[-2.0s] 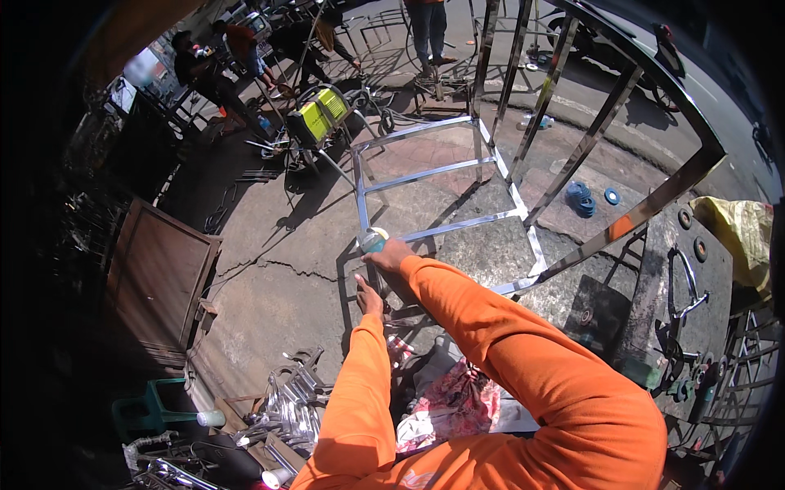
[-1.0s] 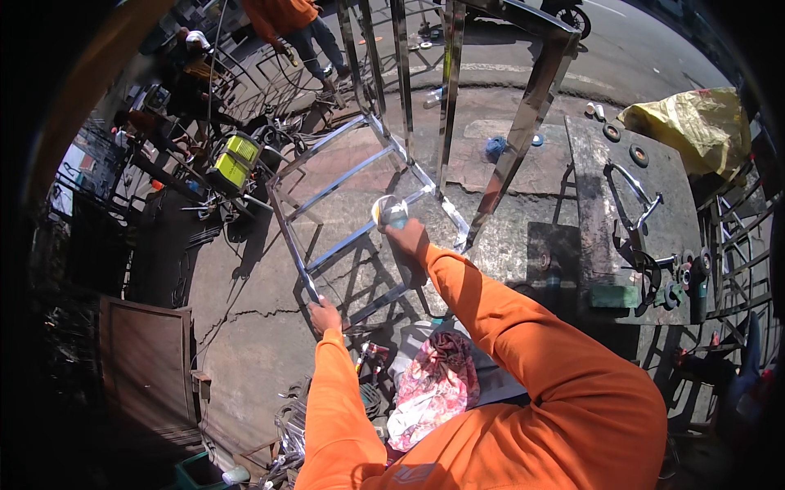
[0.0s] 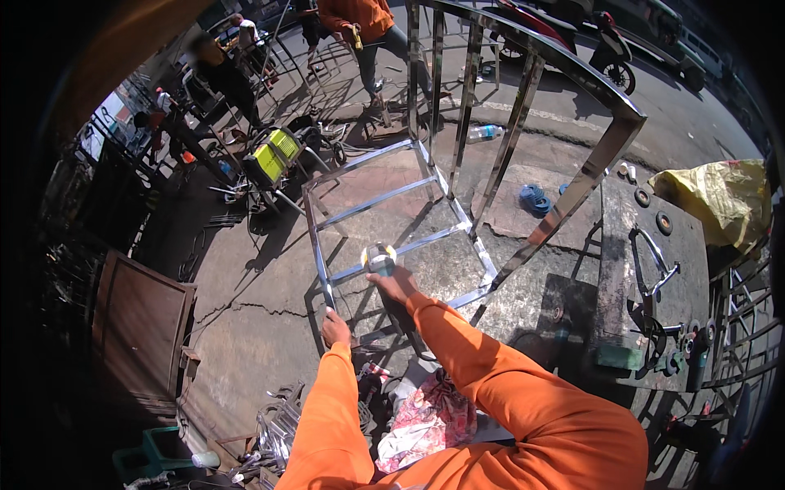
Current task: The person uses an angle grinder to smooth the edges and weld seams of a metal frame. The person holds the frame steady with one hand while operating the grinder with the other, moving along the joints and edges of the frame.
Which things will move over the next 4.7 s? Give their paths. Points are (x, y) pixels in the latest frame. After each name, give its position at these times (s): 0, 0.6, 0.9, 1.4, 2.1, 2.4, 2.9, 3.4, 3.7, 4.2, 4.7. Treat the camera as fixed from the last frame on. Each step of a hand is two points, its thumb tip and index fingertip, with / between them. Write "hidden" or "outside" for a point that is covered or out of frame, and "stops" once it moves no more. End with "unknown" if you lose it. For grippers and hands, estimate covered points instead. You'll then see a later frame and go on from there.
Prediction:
teal angle grinder with orange disc: (386, 273) (408, 266) (464, 242) (385, 264) (398, 264) (442, 283) (456, 308) (469, 305) (488, 294) (492, 291) (506, 298)
left hand: (329, 307)/(330, 319) (337, 307)/(337, 320) (341, 307)/(335, 317) (338, 308)/(330, 318) (322, 306)/(321, 316) (334, 302)/(315, 299) (354, 343)/(334, 326) (418, 375)/(404, 360) (427, 368)/(415, 357) stops
right hand: (371, 276)/(385, 275) (387, 274)/(403, 268) (447, 237)/(452, 232) (369, 268)/(391, 261) (379, 269)/(395, 268) (426, 288)/(438, 295) (438, 315)/(452, 308) (453, 310)/(469, 309) (476, 291)/(486, 295) (473, 294)/(468, 284) (492, 295)/(493, 288)

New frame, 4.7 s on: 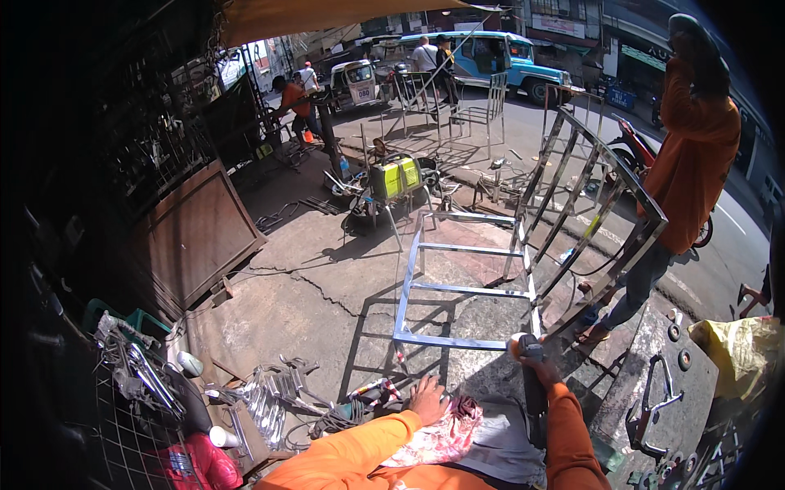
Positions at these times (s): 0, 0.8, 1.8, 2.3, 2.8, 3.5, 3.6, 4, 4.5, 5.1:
teal angle grinder with orange disc: (534, 367) (494, 367) (548, 309) (560, 311) (601, 283) (561, 324) (587, 298) (564, 320) (508, 358) (497, 385)
left hand: (446, 399)/(440, 384) (483, 399)/(479, 369) (541, 360)/(538, 330) (558, 362)/(554, 340) (596, 350)/(595, 319) (549, 381)/(554, 354) (574, 362)/(577, 326) (558, 376)/(559, 352) (507, 389)/(503, 367) (479, 410)/(487, 376)
right hand: (525, 359)/(527, 357) (502, 387)/(500, 394) (515, 417)/(517, 416) (541, 425)/(529, 425) (597, 310)/(594, 303) (559, 348)/(558, 337) (584, 325)/(584, 312) (563, 343)/(562, 331) (506, 351)/(507, 359) (503, 370)/(495, 373)

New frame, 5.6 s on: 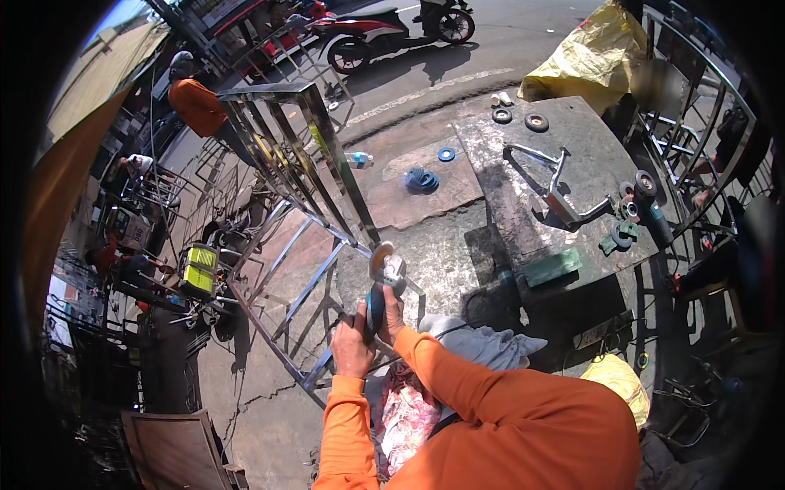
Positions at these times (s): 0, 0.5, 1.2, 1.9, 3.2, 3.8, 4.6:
teal angle grinder with orange disc: (380, 292) (338, 182) (396, 317) (386, 275) (364, 207) (352, 192) (390, 268)
left hand: (369, 339)/(363, 302) (349, 256)/(310, 216) (366, 456)/(379, 432) outside (415, 372)/(419, 352) (372, 316)/(365, 313) (381, 311)/(373, 309)
right hand: (384, 285)/(373, 289) (320, 175)/(325, 163) (407, 295)/(391, 308) (389, 249)/(377, 263) (357, 173)/(349, 173) (351, 155)/(340, 165) (388, 246)/(378, 259)

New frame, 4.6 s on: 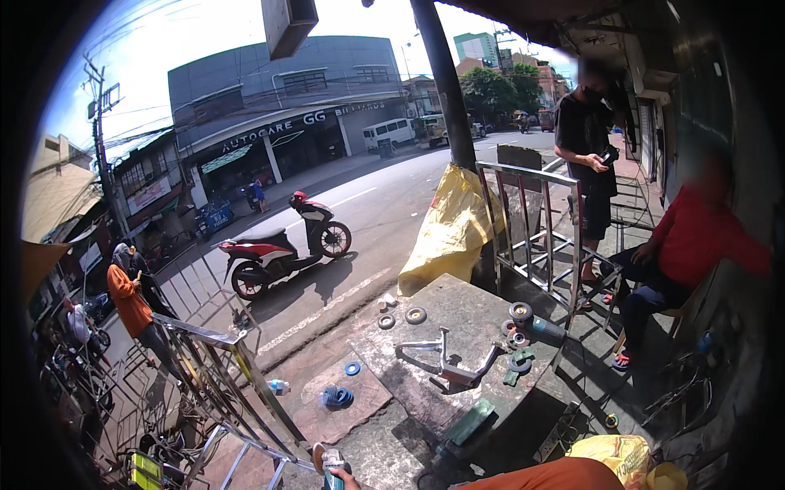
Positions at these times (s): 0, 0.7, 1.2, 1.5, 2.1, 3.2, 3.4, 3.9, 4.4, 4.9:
teal angle grinder with orange disc: (331, 470) (311, 467) outside outside outside (286, 409) (283, 401) outside (315, 468) (300, 405)
right hand: (323, 453)/(319, 466) (305, 447)/(303, 461) (339, 480)/(333, 486) (352, 488)/outside outside (277, 405)/(274, 399) (273, 394)/(273, 392) (350, 487)/outside (312, 463)/(308, 459) (288, 398)/(288, 393)

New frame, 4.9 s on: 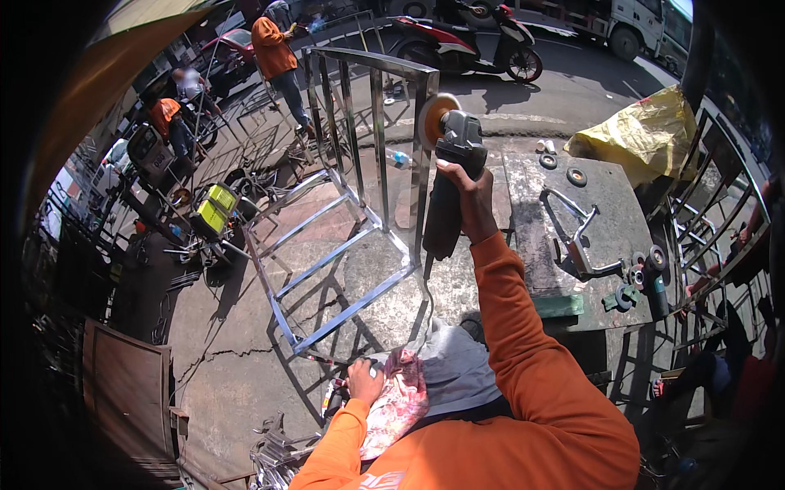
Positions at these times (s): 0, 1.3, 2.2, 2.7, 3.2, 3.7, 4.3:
teal angle grinder with orange disc: (451, 178) (385, 127) (350, 116) (353, 116) (362, 124) (372, 137) (370, 128)
left hand: (380, 372)/(372, 364) (412, 176)/(385, 160) (387, 148)/(370, 139) (391, 160)/(371, 148) (395, 172)/(371, 156) (388, 183)/(358, 150) (382, 177)/(352, 142)
right hand: (446, 163)/(445, 159) (369, 156)/(397, 138) (516, 331)/(517, 332) (502, 339)/(504, 340) (498, 341)/(501, 341) (490, 351)/(493, 350) (489, 355)/(488, 354)

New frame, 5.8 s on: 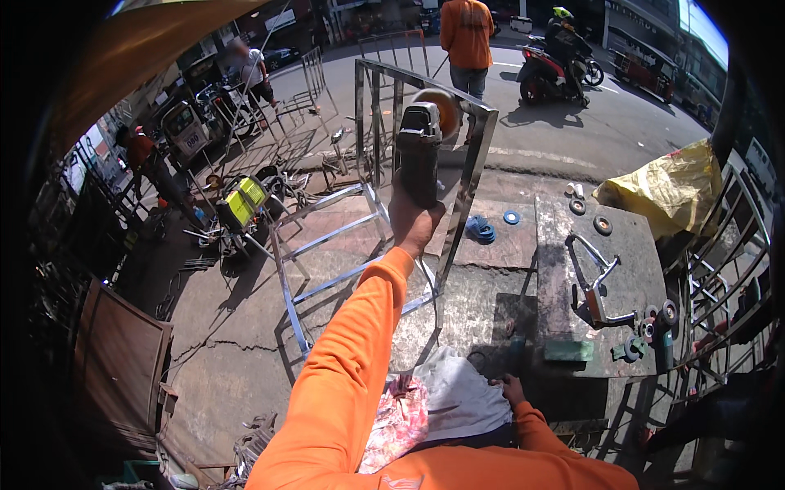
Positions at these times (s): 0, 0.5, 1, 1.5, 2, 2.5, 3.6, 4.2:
teal angle grinder with orange disc: (420, 153) (407, 137) (424, 153) (438, 163) (398, 128) (427, 166) (430, 255) (439, 205)
left hand: (442, 203)/(412, 173) (428, 184)/(399, 160) (445, 204)/(424, 182) (451, 217)/(420, 176) (424, 174)/(395, 158) (441, 222)/(424, 193) (450, 297)/(431, 271) (465, 261)/(456, 256)
right hand: (493, 381)/(496, 382) (496, 382)/(498, 383) (493, 379)/(496, 380) (492, 381)/(497, 384) (498, 376)/(502, 380) (490, 376)/(495, 379) (503, 391)/(508, 392) (504, 393)/(509, 393)

